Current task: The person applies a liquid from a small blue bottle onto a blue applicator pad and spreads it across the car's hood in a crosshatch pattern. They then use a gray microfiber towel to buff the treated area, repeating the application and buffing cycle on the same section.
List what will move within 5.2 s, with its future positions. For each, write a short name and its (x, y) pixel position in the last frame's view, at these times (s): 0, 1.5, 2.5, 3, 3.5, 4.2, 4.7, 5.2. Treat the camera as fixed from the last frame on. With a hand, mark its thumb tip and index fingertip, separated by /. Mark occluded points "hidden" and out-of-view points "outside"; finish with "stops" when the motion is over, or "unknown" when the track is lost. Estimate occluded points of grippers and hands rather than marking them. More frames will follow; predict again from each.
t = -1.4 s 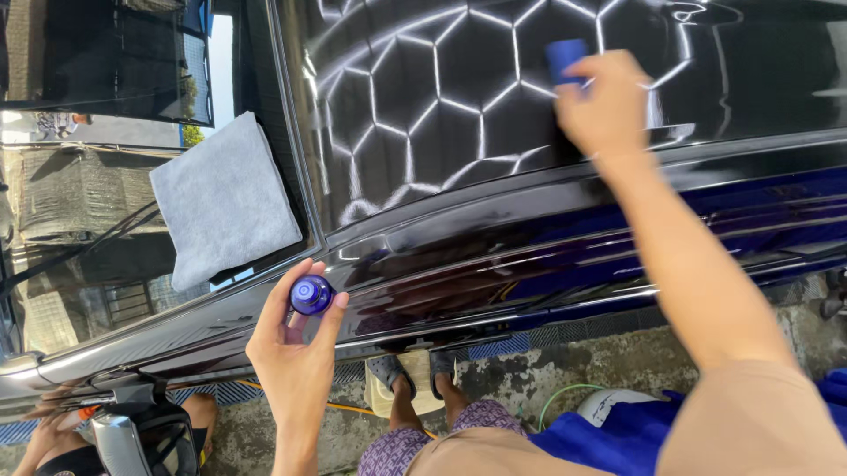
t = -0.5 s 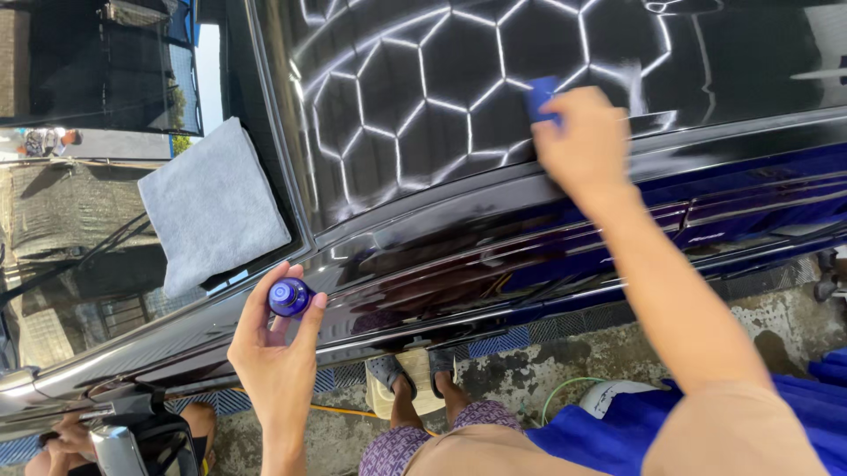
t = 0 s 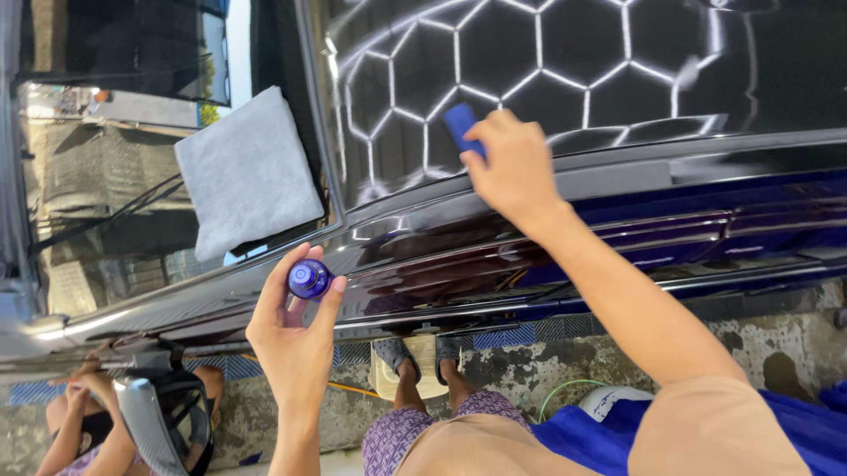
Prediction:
small blue bottle: (308, 279) (313, 190) (356, 182) (382, 163) (395, 151) (399, 150) (381, 167) (396, 158)
blue applicator pad: (464, 131) (379, 159) outside (514, 26) (573, 111) (612, 111) (633, 72) (653, 35)
left hand: (338, 282)/(305, 245) (337, 192)/(307, 164) (379, 180)/(348, 151) (406, 168)/(375, 135) (420, 158)/(388, 124) (423, 158)/(393, 124) (405, 178)/(379, 141) (418, 168)/(391, 134)
right hand: (470, 159)/(477, 145) (408, 144)/(393, 146) outside (549, 24)/(537, 25) (606, 95)/(589, 97) (647, 94)/(633, 94) unknown

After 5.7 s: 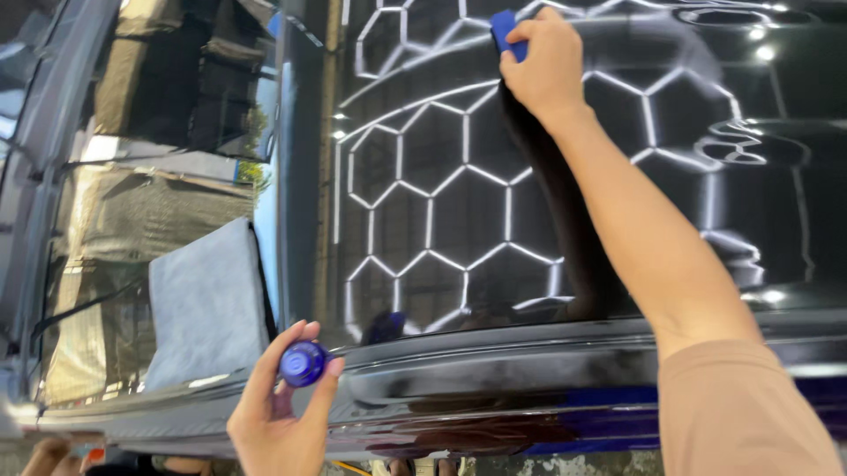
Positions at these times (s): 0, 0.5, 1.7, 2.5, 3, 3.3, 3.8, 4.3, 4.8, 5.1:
small blue bottle: (303, 364) (232, 404) outside outside outside (225, 469) (251, 438) (277, 399) (306, 362) (310, 355)
blue applicator pad: (508, 36) (281, 81) (732, 274) (659, 234) (321, 254) (414, 190) (500, 144) (459, 125) (505, 82) (348, 109)
left hand: (336, 368)/(300, 328) (266, 399)/(227, 364) outside outside/(193, 466) outside/(239, 443) (265, 467)/(227, 424) (287, 441)/(255, 398) (308, 403)/(277, 362) (336, 366)/(310, 328) (342, 357)/(310, 319)
right hand: (513, 55)/(516, 42) (300, 89)/(291, 84) (712, 287)/(725, 271) (641, 255)/(648, 242) (343, 278)/(345, 275) (432, 226)/(434, 215) (511, 178)/(514, 168) (467, 159)/(473, 150) (513, 111)/(518, 103) (366, 128)/(364, 118)

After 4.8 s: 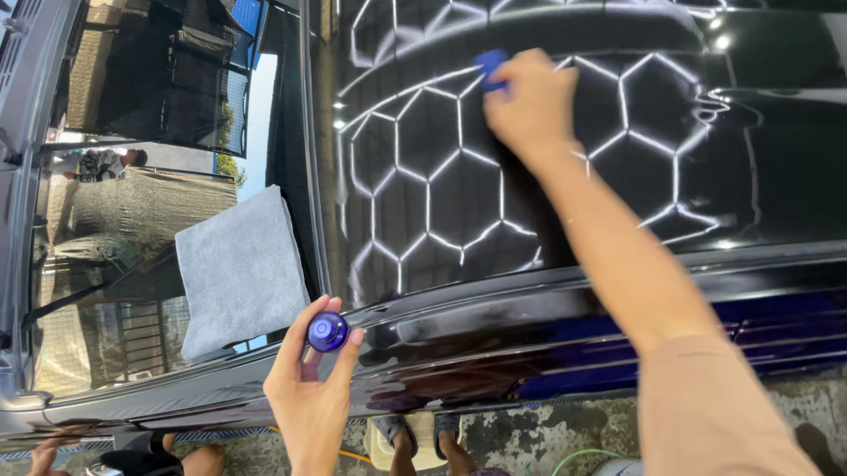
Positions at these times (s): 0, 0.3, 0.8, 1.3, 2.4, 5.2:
small blue bottle: (327, 332) (330, 326) (348, 309) (299, 332) (247, 397) (391, 303)
blue applicator pad: (492, 70) (346, 97) (685, 45) (308, 65) (297, 74) (593, 72)
left hand: (356, 334)/(328, 300) (360, 326)/(327, 292) (374, 312)/(345, 276) (331, 333)/(294, 303) (282, 388)/(239, 362) (418, 306)/(385, 269)
right hand: (501, 97)/(505, 89) (363, 115)/(361, 106) (672, 62)/(678, 51) (327, 84)/(323, 82) (309, 90)/(301, 82) (631, 92)/(621, 90)

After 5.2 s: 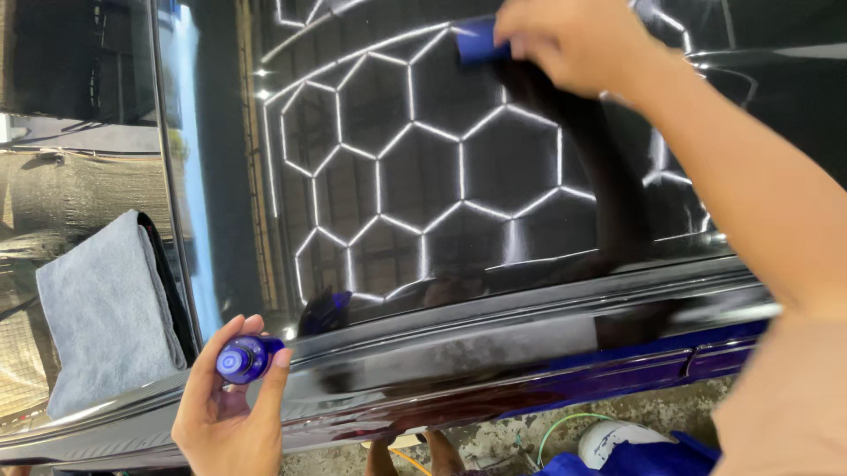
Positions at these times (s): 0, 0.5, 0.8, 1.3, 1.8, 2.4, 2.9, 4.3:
small blue bottle: (246, 358) (240, 356) (235, 378) (241, 444) outside outside outside outside
blue applicator pad: (483, 41) (591, 263) (606, 21) (619, 236) (282, 415) outside outside outside
gray microfiber towel: (109, 312) (109, 312) (109, 312) (109, 312) (109, 312) (109, 312) (127, 308) outside
left hand: (284, 354)/(238, 318) (278, 351)/(234, 318) (274, 372)/(230, 341) (281, 433)/(233, 400) outside outside outside outside
right hand: (531, 65)/(521, 63) (636, 250)/(618, 245) (645, 42)/(637, 44) (635, 244)/(629, 228) (315, 438)/(303, 417) outside (130, 425)/(108, 415) outside

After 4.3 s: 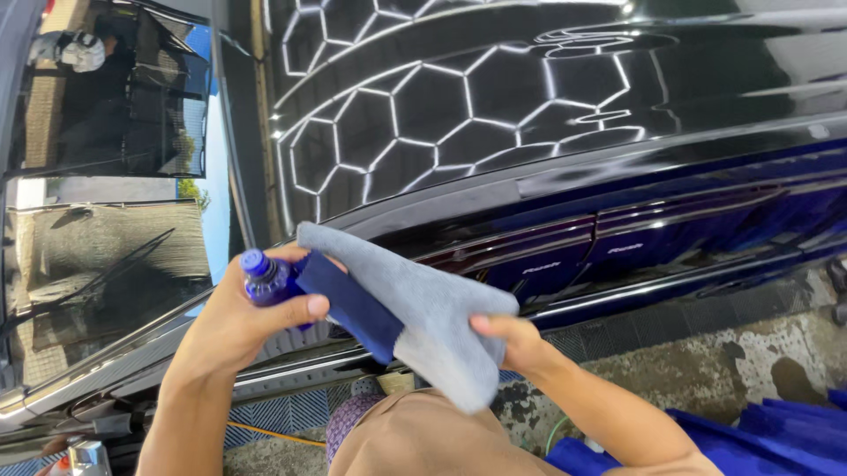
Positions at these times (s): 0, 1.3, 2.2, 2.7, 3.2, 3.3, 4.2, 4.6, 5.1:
small blue bottle: (269, 282) (228, 275) (227, 225) (231, 210) (208, 219) (204, 221) (123, 277) (94, 297) (88, 280)
blue applicator pad: (349, 307) (298, 277) (292, 223) (289, 202) (266, 207) (261, 206) (185, 251) (160, 269) (148, 255)
gray microfiber towel: (426, 307) (584, 36) (488, 5) (426, 32) (368, 63) (392, 76) (284, 53) (301, 36) (300, 56)
left hand: (323, 305)/(330, 266) (284, 279)/(285, 260) (266, 226)/(275, 215) (276, 214)/(275, 199) (250, 219)/(252, 204) (243, 220)/(245, 205) (170, 269)/(168, 252) (151, 281)/(149, 265) (138, 270)/(139, 252)
right hand: (481, 315)/(444, 292) (527, 24)/outside (432, 11)/outside (380, 39)/(360, 10) (323, 70)/(294, 44) (348, 89)/(312, 70) (225, 76)/(198, 54) (226, 47)/(225, 35) (238, 87)/(205, 62)

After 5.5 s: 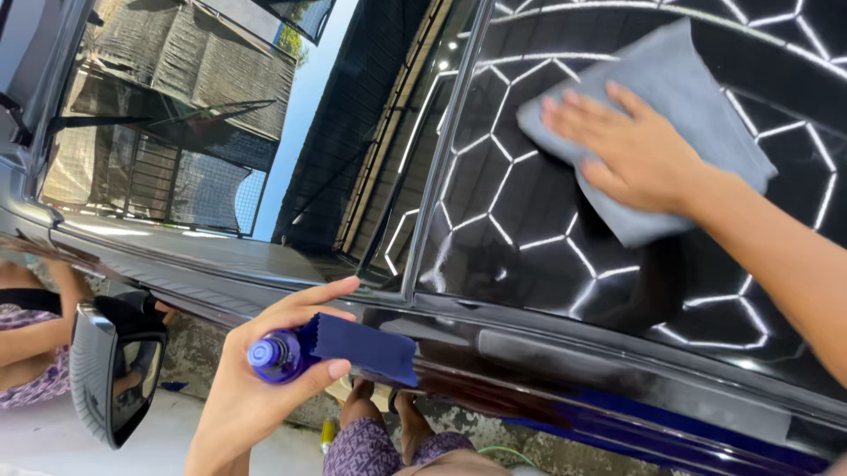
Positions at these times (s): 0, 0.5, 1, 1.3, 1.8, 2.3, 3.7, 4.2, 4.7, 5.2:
small blue bottle: (278, 356) (274, 385) (298, 400) (292, 405) (343, 425) (383, 394) (458, 391) (429, 346) (457, 344) (400, 334)
blue applicator pad: (365, 349) (366, 374) (386, 393) (381, 399) (427, 414) (456, 391) (516, 387) (490, 353) (517, 356) (461, 339)
gray microfiber towel: (648, 135) (564, 182) (505, 256) (503, 235) (548, 193) outside outside outside (770, 316) outside
left hand: (348, 364)/(350, 324) (346, 395)/(344, 351) (367, 421)/(366, 376) (364, 424)/(364, 380) (408, 437)/(409, 391) (435, 411)/(442, 371) (499, 407)/(505, 367) (472, 363)/(479, 327) (496, 367)/(506, 328) (450, 348)/(457, 306)
right hand: (576, 180)/(530, 129) (503, 228)/(443, 202) (471, 293)/(416, 276) (455, 283)/(400, 255) (473, 220)/(472, 158) outside outside (788, 337)/(826, 283) (711, 316)/(751, 255) outside

